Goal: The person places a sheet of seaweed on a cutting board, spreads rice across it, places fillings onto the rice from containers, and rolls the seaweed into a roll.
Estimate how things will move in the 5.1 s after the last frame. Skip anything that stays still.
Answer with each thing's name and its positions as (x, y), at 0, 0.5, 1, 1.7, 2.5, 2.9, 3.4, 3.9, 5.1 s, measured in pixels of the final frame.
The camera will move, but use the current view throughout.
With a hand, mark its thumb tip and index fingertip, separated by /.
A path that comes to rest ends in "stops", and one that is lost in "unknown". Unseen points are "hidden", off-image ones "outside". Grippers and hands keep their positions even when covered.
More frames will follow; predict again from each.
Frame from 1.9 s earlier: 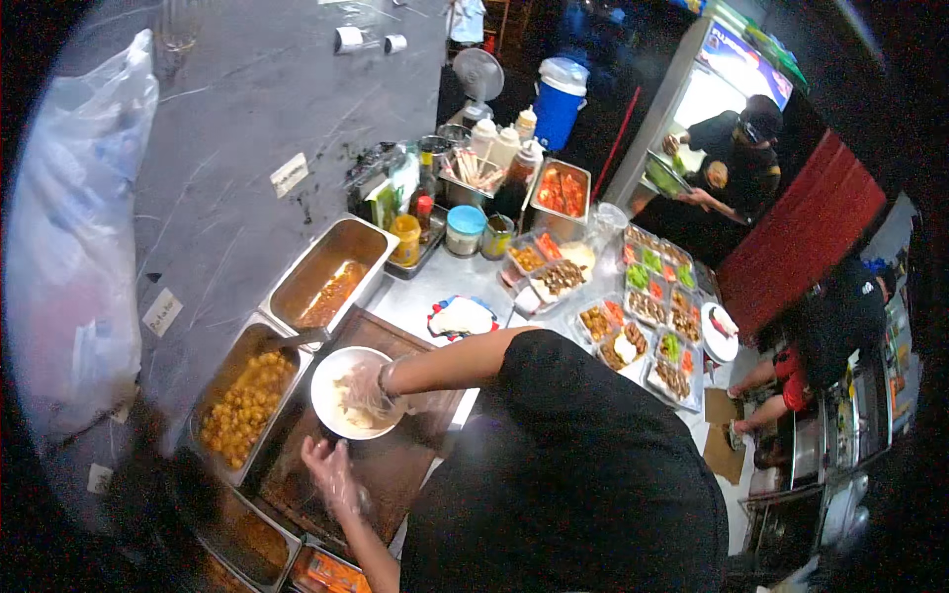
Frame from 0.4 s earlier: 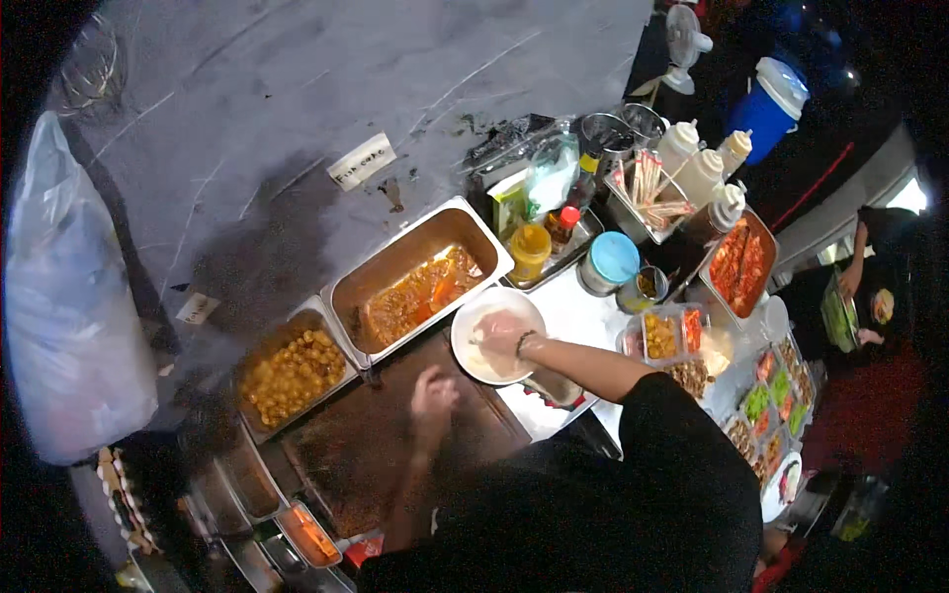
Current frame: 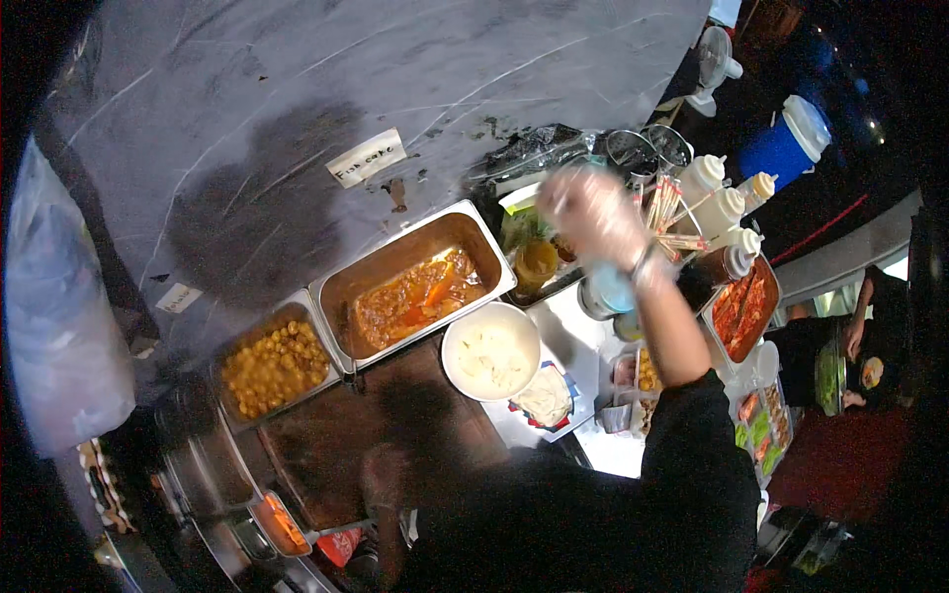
dark seaweed sheet: hidden (579, 123) (536, 134) (370, 461) (394, 450) stops
lump of white rice: (492, 360) (492, 360) (492, 360) (492, 360) (492, 360) (492, 360) (492, 360) (502, 340) (508, 372)
left hand: (390, 455)/(382, 443) (415, 441)/(408, 426) (406, 444)/(401, 430) (286, 437)/(346, 421) (376, 449)/(373, 439) (422, 439)/(390, 405) (415, 467)/(373, 419) (505, 395)/(481, 344) (477, 360)/(486, 347)
right hand: (544, 211)/(543, 205) (579, 124)/(580, 116) (563, 120)/(555, 110) (456, 481)/(445, 477) (399, 432)/(398, 395) (397, 416)/(407, 375) (441, 439)/(432, 397) (476, 350)/(474, 335) (508, 358)/(503, 344)

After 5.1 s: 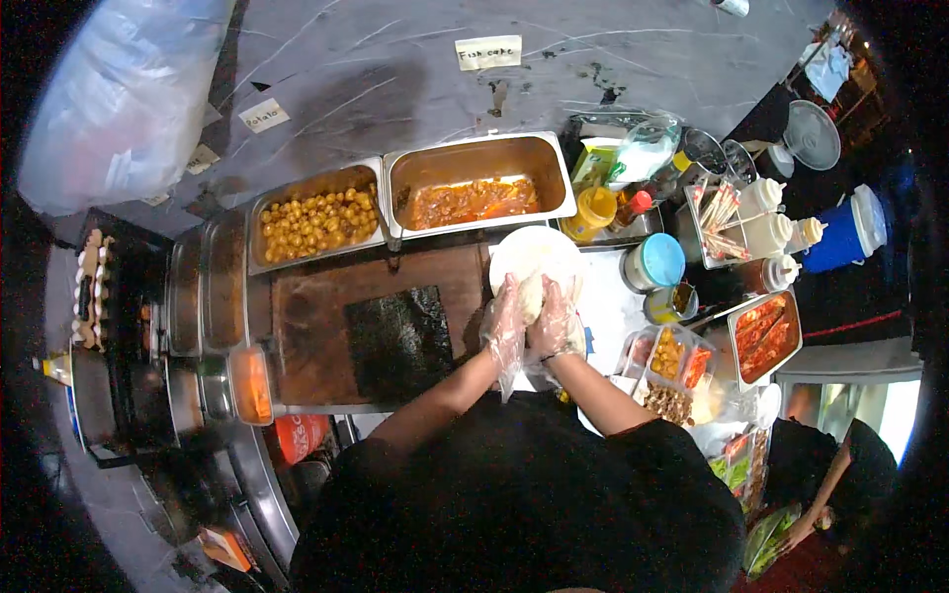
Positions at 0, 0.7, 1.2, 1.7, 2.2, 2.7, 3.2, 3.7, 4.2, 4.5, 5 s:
lump of white rice: (531, 298) (524, 284) (528, 293) (530, 297) (543, 290) (529, 303) (513, 305) (456, 306) (424, 357) (359, 354) (356, 364)
left hand: (506, 275)/(516, 272) (506, 251)/(531, 256) (527, 258)/(555, 265) (504, 274)/(536, 269) (525, 267)/(539, 266) (509, 266)/(529, 259) (494, 256)/(511, 246) (427, 282)/(452, 264) (411, 322)/(426, 319) (359, 329)/(375, 328) (357, 326)/(370, 328)
right hand: (534, 288)/(532, 276) (531, 270)/(525, 259) (528, 286)/(525, 273) (514, 294)/(511, 273) (554, 263)/(544, 265) (515, 301)/(509, 281) (486, 298)/(479, 282) (448, 296)/(447, 284) (394, 359)/(385, 352) (354, 338)/(349, 330) (334, 371)/(324, 355)

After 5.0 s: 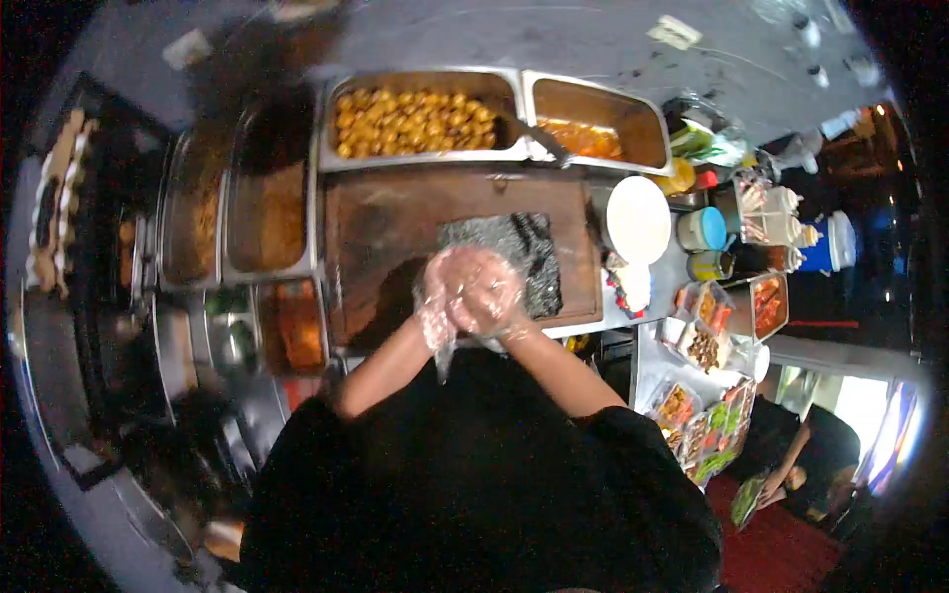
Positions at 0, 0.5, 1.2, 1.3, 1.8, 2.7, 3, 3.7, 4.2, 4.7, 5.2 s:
lump of white rice: (469, 289) (565, 294) (635, 269) (639, 264) (620, 240) (565, 280) (502, 276) (446, 277) (508, 289) (498, 278) (494, 277)
left hand: (447, 247)/(468, 251) (525, 251)/(560, 258) (607, 232)/(618, 238) (616, 230)/(627, 237) (601, 210)/(610, 216) (538, 256)/(554, 251) (466, 235)/(495, 220) (419, 258)/(442, 257) (447, 312)/(450, 290) (439, 277)/(441, 256) (453, 253)/(449, 220)
right hand: (449, 296)/(446, 276) (558, 286)/(561, 269) (652, 252)/(657, 245) (654, 247)/(657, 243) (646, 208)/(636, 222) (562, 280)/(556, 274) (476, 255)/(494, 229) (454, 268)/(443, 261) (486, 294)/(497, 268) (459, 261)/(469, 223) (447, 249)/(469, 196)

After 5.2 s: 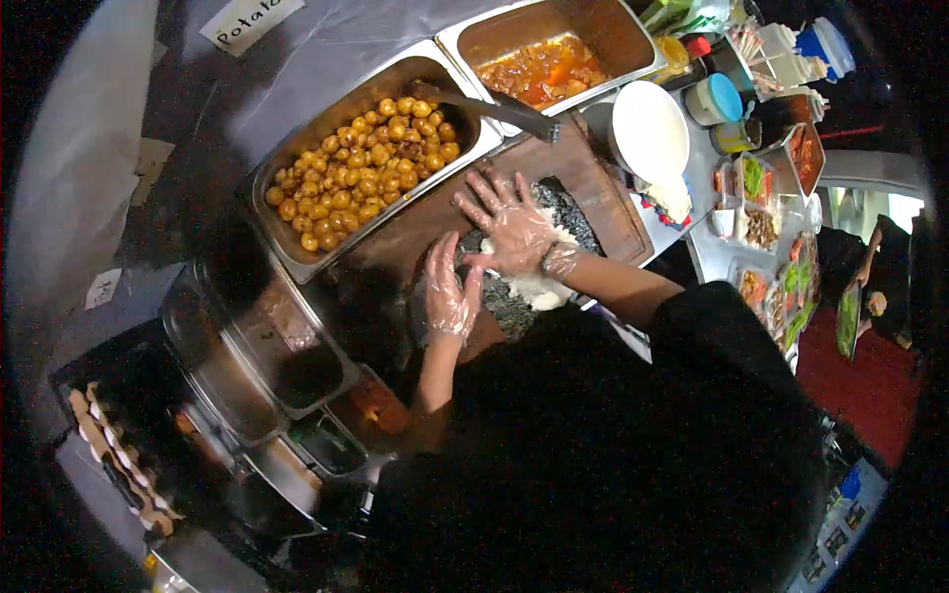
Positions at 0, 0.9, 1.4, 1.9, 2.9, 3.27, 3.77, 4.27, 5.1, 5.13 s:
lump of white rice: (531, 267) (538, 282) (537, 276) (531, 248) (535, 260) (535, 247) (515, 262) (521, 243) (513, 249) (513, 249)
left hand: (478, 265)/(455, 233) (541, 279)/(500, 206) (544, 242)/(501, 180) (512, 217)/(480, 172) (592, 200)/(570, 137) (494, 195)/(498, 184) (465, 334)/(445, 316) (466, 335)/(449, 321) (498, 275)/(453, 234) (512, 263)/(469, 215)
right hand: (470, 261)/(461, 193) (494, 238)/(497, 185) (489, 210)/(489, 179) (568, 150)/(545, 149) (613, 240)/(606, 224) (594, 222)/(596, 211) (482, 265)/(446, 227) (440, 305)/(399, 274) (565, 217)/(558, 194) (592, 212)/(589, 190)

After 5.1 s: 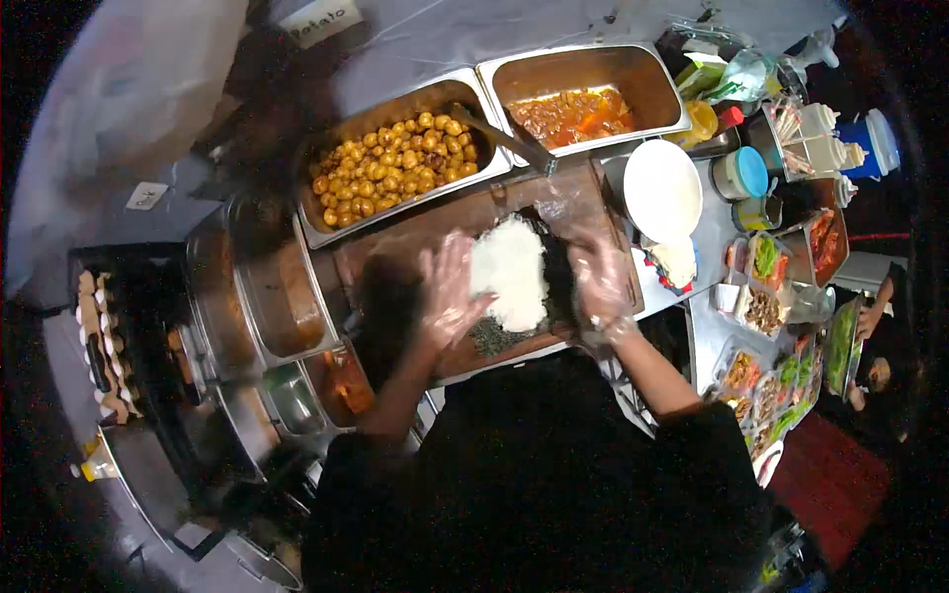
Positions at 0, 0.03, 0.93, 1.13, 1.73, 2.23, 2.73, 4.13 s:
left hand: (490, 293)/(460, 244) (506, 286)/(479, 232) unknown
right hand: (562, 253)/(561, 231) (589, 256)/(592, 235) (622, 295)/(630, 272) (615, 286)/(617, 275) (478, 281)/(450, 240) (426, 263)/(396, 245) (526, 216)/(532, 215) (611, 282)/(611, 267)

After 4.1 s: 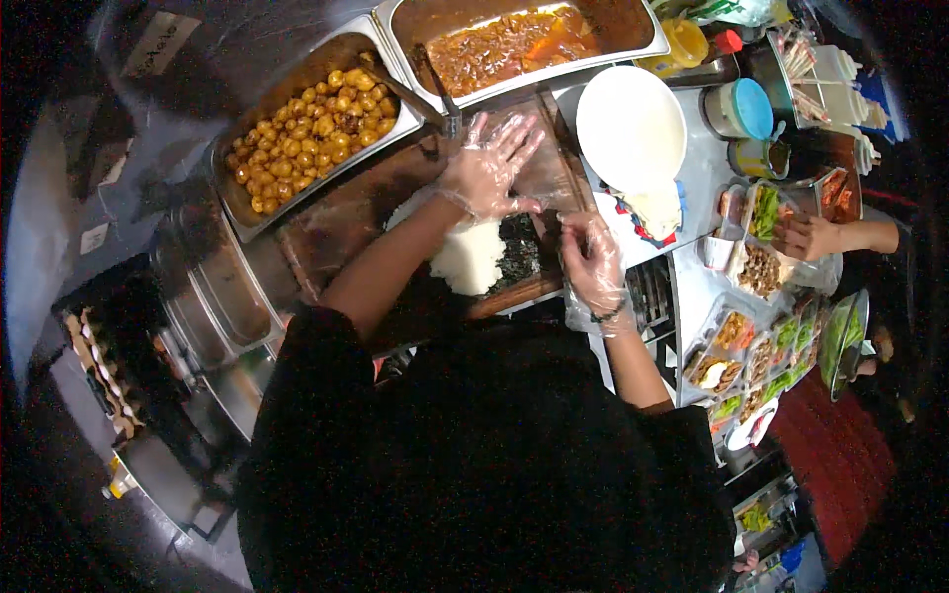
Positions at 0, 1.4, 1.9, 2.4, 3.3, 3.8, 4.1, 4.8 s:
lump of white rice: (464, 237) (455, 232) (448, 228) (451, 222) (447, 220) (448, 223) (450, 226) (456, 230)
left hand: (539, 208)/(539, 130) (409, 322)/(366, 290) (440, 309)/(444, 288) (406, 304)/(386, 275) (519, 270)/(481, 197) (547, 249)/(500, 173) (561, 223)/(512, 149) (505, 253)/(480, 180)
right hand: (568, 235)/(567, 218) (355, 237)/(330, 199) (436, 269)/(434, 209) (394, 247)/(386, 192) (588, 211)/(595, 219) (589, 260)/(593, 250) (598, 255)/(601, 238) (571, 242)/(570, 233)

